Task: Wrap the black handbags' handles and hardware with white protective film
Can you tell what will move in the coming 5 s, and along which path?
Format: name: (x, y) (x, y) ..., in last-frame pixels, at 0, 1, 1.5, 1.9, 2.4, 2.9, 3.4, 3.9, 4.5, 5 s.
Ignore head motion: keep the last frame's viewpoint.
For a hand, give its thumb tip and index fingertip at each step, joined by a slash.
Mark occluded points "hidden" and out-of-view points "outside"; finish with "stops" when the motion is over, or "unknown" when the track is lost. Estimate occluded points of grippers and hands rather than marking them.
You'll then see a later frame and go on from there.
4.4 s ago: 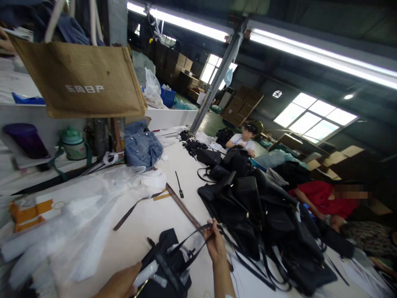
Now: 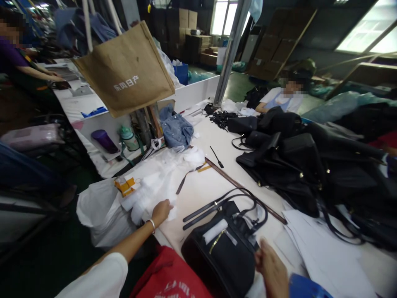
black handbag with long straps: hidden (227, 244) (227, 244) (227, 244) (225, 236) (224, 231) stops
white protective film sleeve: (164, 215) (176, 199) (183, 205) (184, 205) (179, 200) (180, 198) (182, 200) (185, 200) (192, 198) (186, 192)
left hand: (172, 207)/(170, 209) (174, 192)/(177, 189) (185, 200)/(182, 202) (185, 200)/(183, 201) (181, 195)/(180, 198) (182, 195)/(182, 197) (183, 197)/(184, 198) (187, 196)/(187, 197) (194, 193)/(194, 195) (203, 190)/(202, 193)

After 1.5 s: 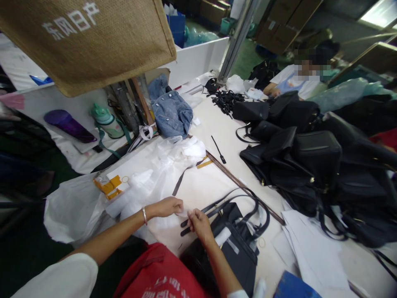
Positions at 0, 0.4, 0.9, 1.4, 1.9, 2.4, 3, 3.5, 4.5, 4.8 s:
black handbag with long straps: (228, 250) (228, 250) (226, 243) (227, 242) (227, 242) (225, 241) (223, 244) (225, 244) stops
white protective film sleeve: (182, 213) (182, 211) (176, 205) (178, 204) (180, 206) (184, 205) (191, 204) (184, 197) (188, 190) (188, 190)
left hand: (185, 213)/(182, 214) (185, 211)/(182, 211) (180, 204)/(179, 206) (181, 204)/(181, 205) (181, 206)/(183, 207) (187, 205)/(186, 205) (196, 202)/(195, 204) (207, 200)/(206, 202) (165, 208)/(170, 205) (164, 208)/(170, 205)
right hand: (189, 211)/(191, 221) (190, 208)/(190, 215) (197, 212)/(195, 212) (202, 206)/(202, 207) (199, 207)/(198, 208) (197, 206)/(195, 202) (210, 207)/(208, 208) (205, 205)/(206, 200) (182, 214)/(183, 210) (188, 211)/(190, 212)

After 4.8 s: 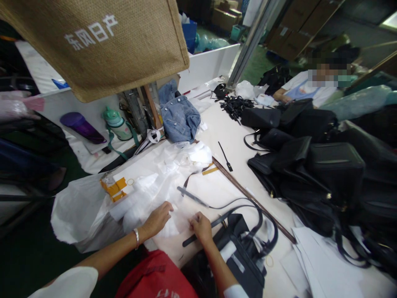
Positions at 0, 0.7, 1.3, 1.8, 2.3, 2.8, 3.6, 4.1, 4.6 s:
black handbag with long straps: (233, 262) (233, 262) (233, 262) (232, 257) (232, 255) (231, 255) (228, 252) (230, 250) (233, 248)
white protective film sleeve: (180, 215) (184, 213) (192, 215) (186, 208) (186, 206) (187, 207) (194, 212) (190, 203) (190, 199)
left hand: (168, 215)/(174, 213) (175, 212)/(178, 210) (192, 215)/(194, 214) (188, 207)/(187, 211) (187, 204)/(187, 209) (188, 204)/(187, 210) (197, 207)/(194, 213) (205, 207)/(202, 212) (209, 203)/(207, 207)
right hand: (192, 220)/(194, 221) (195, 220)/(196, 220) (196, 214)/(196, 221) (201, 226)/(199, 229) (216, 218)/(216, 219) (213, 220)/(213, 221) (211, 217)/(210, 218) (210, 214)/(208, 209) (209, 206)/(210, 201)

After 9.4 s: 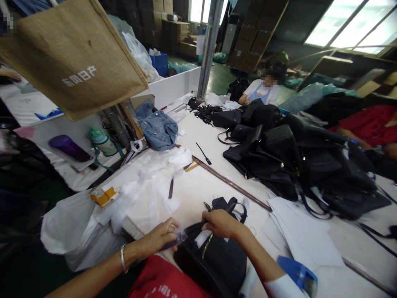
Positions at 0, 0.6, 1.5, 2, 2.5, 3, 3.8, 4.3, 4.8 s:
black handbag with long straps: (214, 252) (216, 254) (212, 252) (219, 252) (225, 252) (228, 250) stops
left hand: (178, 235)/(179, 231) (178, 237)/(176, 245) (178, 223)/(174, 230) (192, 219)/(189, 226) (207, 217)/(205, 222) (213, 214)/(211, 218) (221, 211)/(218, 213) (225, 210)/(222, 213) (227, 211)/(224, 213)
right hand: (204, 228)/(205, 224) (204, 235)/(207, 234) (191, 233)/(192, 227) (209, 225)/(207, 220) (226, 221)/(222, 219) (231, 214)/(227, 211) (235, 215)/(229, 213) (242, 218)/(237, 214) (243, 222)/(238, 220)

